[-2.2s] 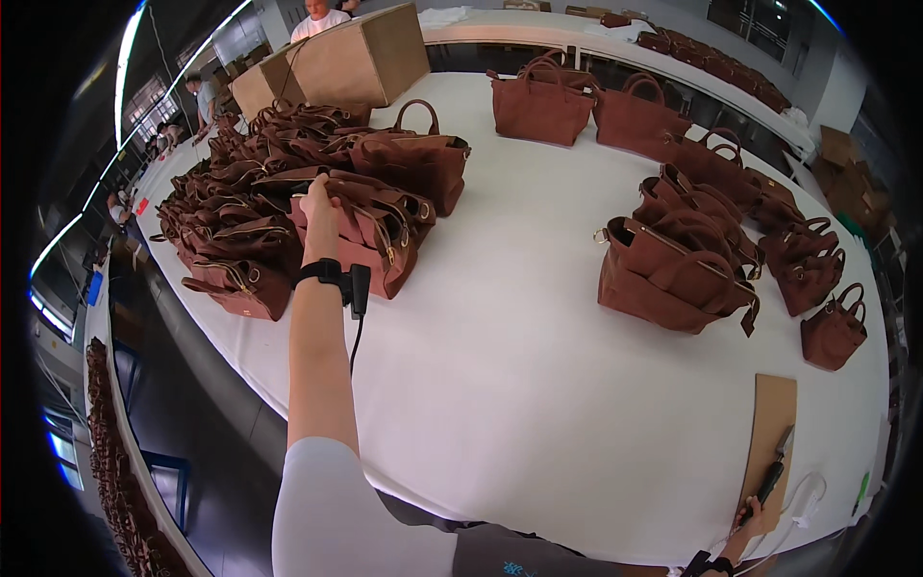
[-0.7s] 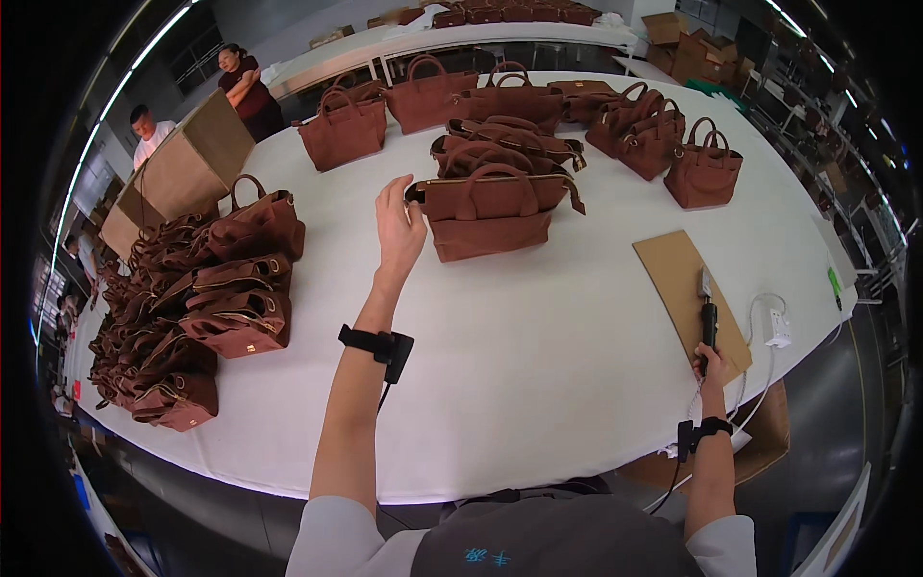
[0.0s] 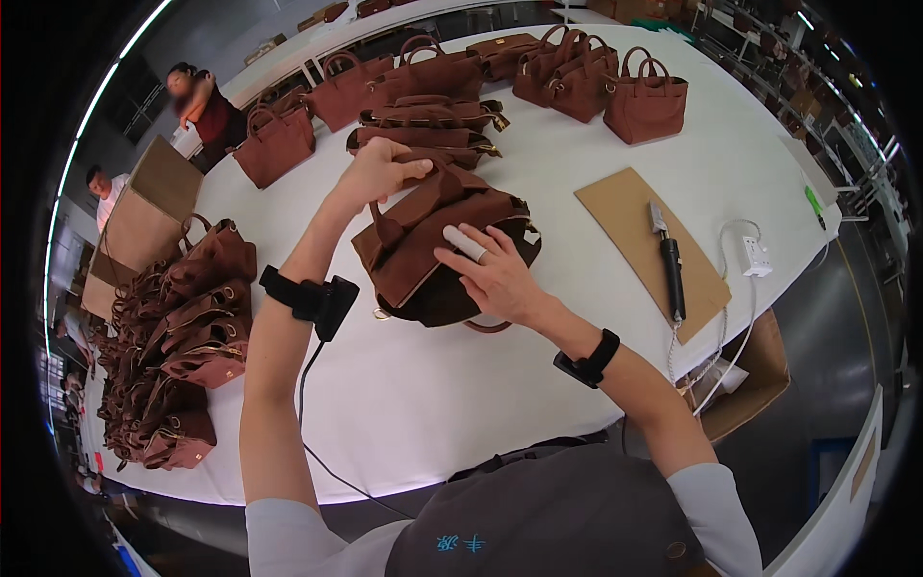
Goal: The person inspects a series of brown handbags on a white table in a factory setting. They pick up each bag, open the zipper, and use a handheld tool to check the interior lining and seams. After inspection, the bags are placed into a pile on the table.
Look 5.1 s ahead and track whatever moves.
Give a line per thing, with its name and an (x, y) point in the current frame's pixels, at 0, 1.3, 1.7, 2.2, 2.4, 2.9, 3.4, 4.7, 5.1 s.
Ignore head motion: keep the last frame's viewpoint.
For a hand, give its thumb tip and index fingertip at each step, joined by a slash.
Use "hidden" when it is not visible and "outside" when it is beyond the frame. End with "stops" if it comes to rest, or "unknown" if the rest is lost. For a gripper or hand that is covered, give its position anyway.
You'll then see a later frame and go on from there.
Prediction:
black-handled mini iron: (671, 264) (671, 264) (671, 264) (671, 264) (671, 264) (671, 264) (671, 264) (589, 374) (563, 359)
brown zippered handbag: (441, 242) (475, 296) (469, 279) (471, 276) (465, 279) (471, 282) (470, 287) (478, 283) (478, 286)
left hand: (427, 164)/(413, 180) (481, 386)/(516, 337) (425, 273)/(435, 249) (446, 314)/(460, 281) (444, 321)/(451, 283) (455, 309)/(467, 290) (446, 314)/(456, 297) (454, 315)/(462, 297) (454, 318)/(464, 301)
right hand: (474, 282)/(451, 254) (490, 392)/(471, 377) (517, 375)/(504, 359) (432, 329)/(434, 303) (442, 300)/(434, 292) (452, 378)/(442, 358) (465, 365)/(460, 337) (619, 405)/(621, 368) (580, 402)/(575, 366)

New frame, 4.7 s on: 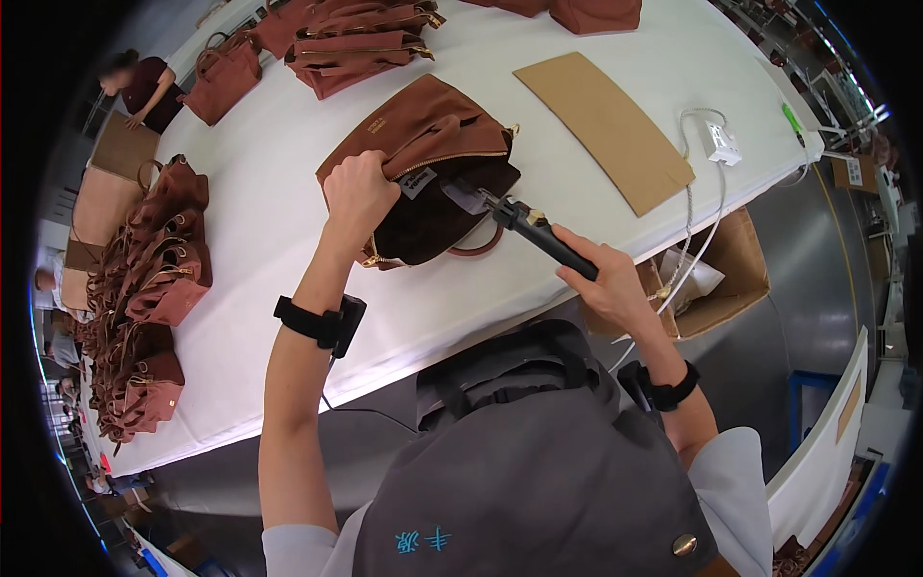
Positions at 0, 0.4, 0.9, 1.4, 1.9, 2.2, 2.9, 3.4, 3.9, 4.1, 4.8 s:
black-handled mini iron: (525, 226) (498, 217) (488, 225) (519, 204) (494, 221) (482, 242) (615, 126) (599, 122) (605, 126) stops
brown zippered handbag: (420, 166) (420, 167) (423, 167) (422, 168) (419, 169) (420, 167) (242, 273) (171, 341) (168, 335) (169, 338) (171, 348)
brown zippered handbag: (355, 62) (355, 62) (355, 62) (355, 62) (355, 62) (355, 62) (355, 62) (355, 62) (355, 62) (355, 62) (342, 133)
brown zippered handbag: (363, 25) (363, 25) (363, 25) (363, 25) (363, 25) (363, 25) (363, 25) (363, 25) (363, 25) (363, 25) (328, 81)
left hand: (379, 179)/(388, 162) (379, 181)/(391, 165) (380, 181)/(392, 164) (381, 182)/(392, 165) (381, 187)/(388, 171) (386, 183)/(392, 170) (232, 322)/(233, 315) (162, 353)/(174, 354) (155, 323)/(168, 367) (163, 331)/(174, 368) (227, 234)/(211, 233)
right hand: (566, 267)/(563, 222) (525, 269)/(514, 226) (513, 280)/(504, 236) (541, 257)/(528, 216) (529, 269)/(515, 230) (521, 289)/(501, 251) (639, 152)/(640, 158) (595, 108)/(600, 96) (428, 103)/(434, 54) (377, 85)/(362, 27) (352, 63)/(341, 48)

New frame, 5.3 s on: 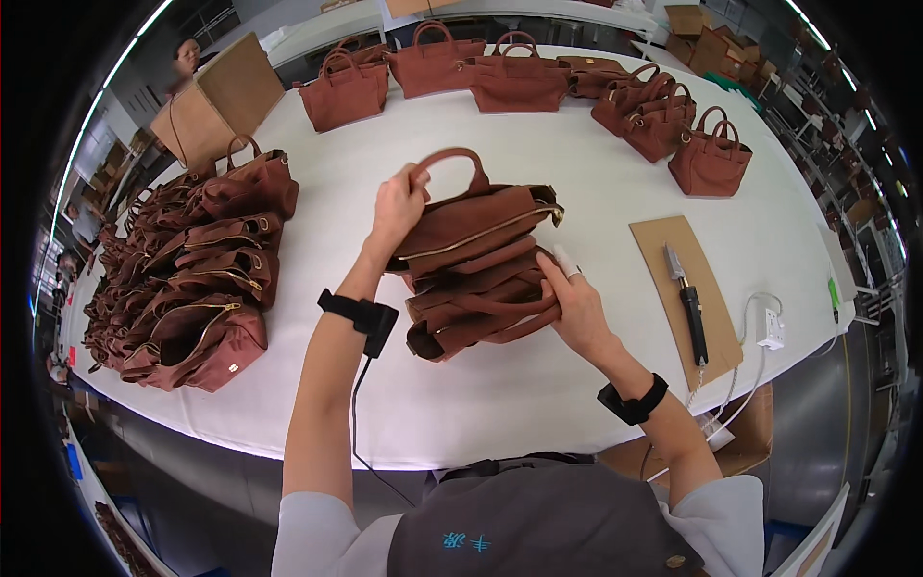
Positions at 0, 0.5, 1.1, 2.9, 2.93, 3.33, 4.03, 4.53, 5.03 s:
brown zippered handbag: (483, 307) (536, 301) (518, 338) (521, 296) (526, 294) (516, 298) (505, 299) (498, 296) (498, 303)
brown zippered handbag: (469, 231) (395, 189) (361, 205) stops
left hand: (423, 176)/(422, 180) (340, 151)/(340, 145) (503, 329)/(523, 294) (502, 264)/(507, 258) (505, 272)/(510, 266) (477, 286)/(494, 257) (471, 307)/(501, 279) (465, 293)/(467, 273) (465, 294)/(471, 276)
right hand: (547, 295)/(544, 252) (585, 233)/(574, 234) (510, 321)/(491, 308) (546, 356)/(544, 356) (541, 348)/(538, 348) (497, 285)/(484, 278) (458, 299)/(454, 301) (465, 277)/(458, 284) (505, 345)/(507, 319)

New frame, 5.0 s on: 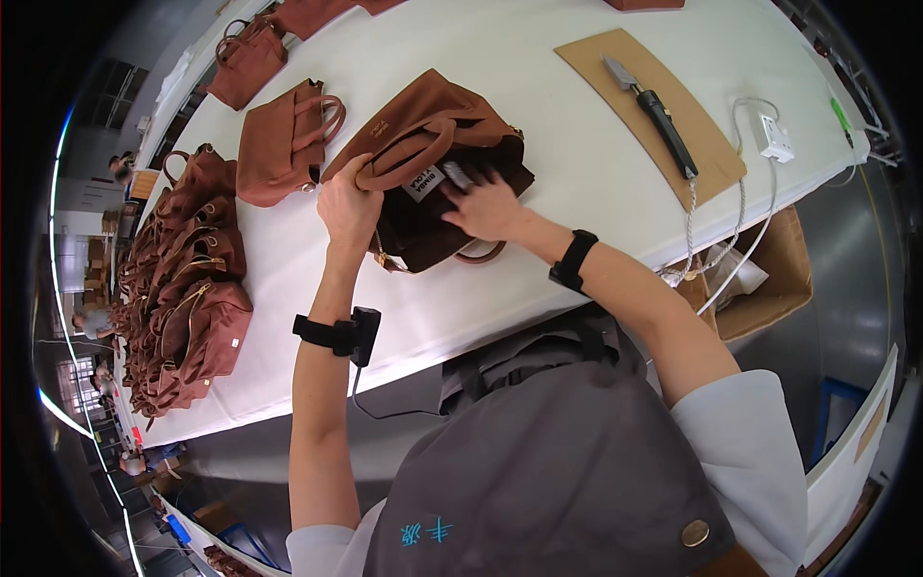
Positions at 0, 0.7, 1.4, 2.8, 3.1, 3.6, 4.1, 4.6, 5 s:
black-handled mini iron: (655, 114) (655, 114) (655, 114) (538, 189) (517, 218) (476, 255) (491, 240) (639, 144) (667, 110)
brown zippered handbag: (428, 170) (436, 171) (449, 164) (446, 164) (446, 165) (445, 166) (438, 168) (360, 193) (243, 209)
left hand: (369, 171)/(369, 152) (391, 176)/(390, 156) (394, 175)/(398, 152) (397, 172)/(400, 153) (400, 172)/(401, 154) (400, 174)/(402, 155) (406, 179)/(406, 155) (312, 202)/(306, 180) (240, 262)/(244, 251)
right hand: (448, 210)/(442, 183) (479, 191)/(476, 155) (441, 248)/(431, 221) (573, 243)/(573, 197) (555, 264)/(552, 217) (520, 298)/(513, 249) (532, 286)/(528, 241) (684, 225)/(666, 182) (678, 150)/(685, 144)

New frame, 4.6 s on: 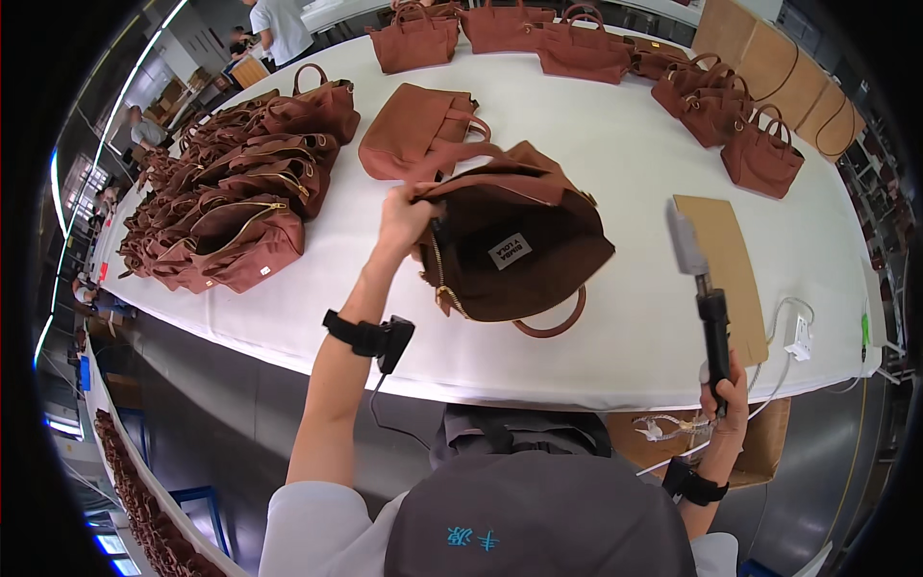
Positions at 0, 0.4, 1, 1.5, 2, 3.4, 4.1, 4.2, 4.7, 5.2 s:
black-handled mini iron: (710, 307) (729, 282) stops
brown zippered handbag: (512, 235) (388, 177) (362, 35) (372, 47) (341, 74) (349, 76) stops
brown zippered handbag: (417, 131) (417, 131) (417, 131) (417, 131) (417, 131) (559, 182) (586, 204) (580, 205) (568, 218) (566, 208)
left hand: (438, 206)/(441, 184) (340, 211)/(347, 203) (342, 53)/(343, 56) (349, 50)/(343, 49) (355, 62)/(357, 75) (470, 226)/(446, 226) (559, 160)/(555, 158) (555, 158)/(552, 155) (548, 173)/(537, 167) (542, 190)/(545, 164)
right hand: (715, 380)/(714, 343) (723, 318)/(730, 316) (662, 310)/(669, 290) (599, 335)/(604, 319) (598, 337)/(602, 319) (596, 104)/(583, 99) (589, 241)/(594, 229) (576, 264)/(572, 245) (555, 194)/(548, 193) (555, 180)/(551, 172)

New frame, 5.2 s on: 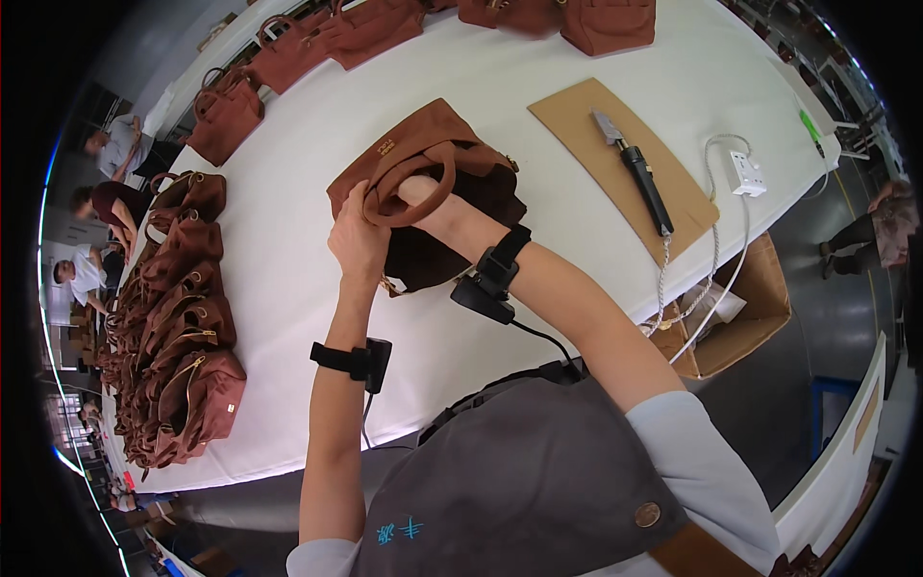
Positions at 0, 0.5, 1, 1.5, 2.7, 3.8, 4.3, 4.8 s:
black-handled mini iron: (636, 170) (636, 170) (634, 163) (530, 264) (449, 303) (648, 159) (631, 159) (631, 159)
brown zippered handbag: (428, 190) (428, 196) (436, 193) (435, 193) (434, 198) (381, 192) (259, 241) (246, 224)
left hand: (378, 205)/(366, 179) (364, 212)/(367, 190) (373, 208)/(377, 185) (375, 217)/(377, 195) (383, 221)/(386, 201) (302, 230)/(299, 215) (263, 269)/(268, 265) (248, 230)/(254, 223)
right hand: (380, 191)/(374, 184) (424, 265)/(416, 242) (641, 199)/(657, 186) (565, 308)/(568, 266) (491, 337)/(481, 288) (660, 186)/(660, 182) (563, 190)/(556, 171) (498, 238)/(485, 231)

